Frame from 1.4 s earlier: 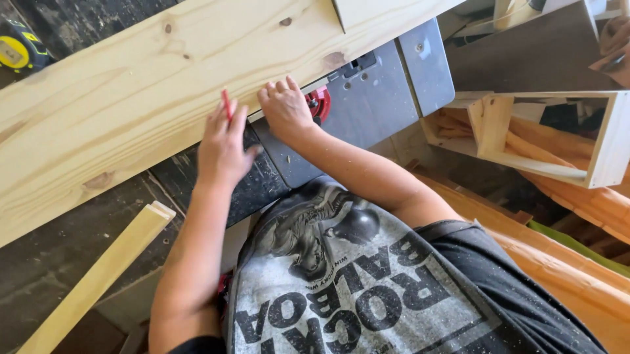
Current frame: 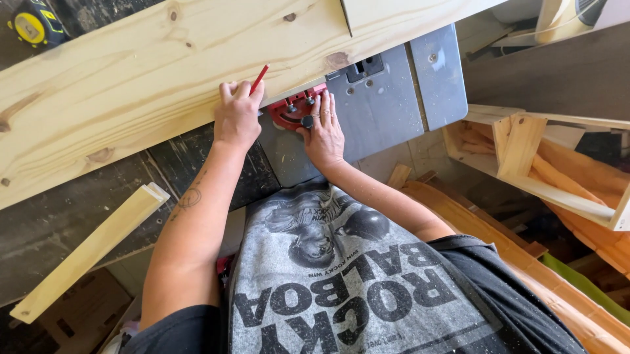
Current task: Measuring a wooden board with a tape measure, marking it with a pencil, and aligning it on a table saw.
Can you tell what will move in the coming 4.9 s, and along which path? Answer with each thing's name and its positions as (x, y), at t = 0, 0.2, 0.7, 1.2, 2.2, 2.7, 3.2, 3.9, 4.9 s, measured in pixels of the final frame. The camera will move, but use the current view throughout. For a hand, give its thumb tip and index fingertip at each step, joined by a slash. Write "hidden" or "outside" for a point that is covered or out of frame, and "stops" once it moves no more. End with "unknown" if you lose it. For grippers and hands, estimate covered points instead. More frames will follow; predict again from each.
long pine board: (162, 84) (162, 81) (166, 83) (120, 98) (188, 57) (190, 59) (190, 59) (191, 51) (191, 61)
short pine board: (413, 12) (418, 7) (420, 8) outside outside outside outside outside (465, 98)
red pencil: (259, 80) (258, 79) (256, 76) (261, 69) (255, 60) (252, 59) (250, 56) (242, 52) (244, 43)
red miter gauge: (295, 109) (295, 108) (295, 107) (298, 103) (297, 94) (295, 91) (294, 90) (294, 83) (294, 83)
left hand: (252, 110)/(260, 85) (251, 108)/(260, 85) (247, 108)/(257, 84) (248, 95)/(258, 79) (243, 96)/(256, 68) (241, 94)/(254, 67) (240, 92)/(253, 65) (235, 88)/(247, 62) (239, 84)/(249, 56)
right hand: (295, 128)/(317, 96) (294, 129)/(317, 95) (295, 128)/(316, 92) (299, 119)/(320, 88) outside outside outside outside (484, 122)/(476, 111)

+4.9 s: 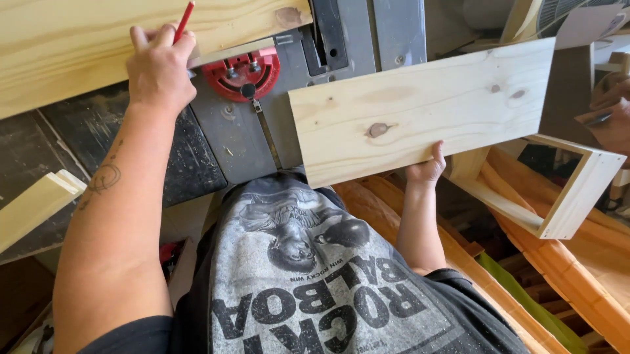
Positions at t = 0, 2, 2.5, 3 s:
long pine board: (113, 34) hidden (60, 41) (60, 41)
short pine board: (425, 111) (405, 132) (374, 163) (298, 153)
red pencil: (184, 22) hidden hidden (110, 216)
right hand: (440, 138)/(434, 125) (398, 168)/(400, 156) (374, 196)/(369, 182) (281, 198)/(284, 186)

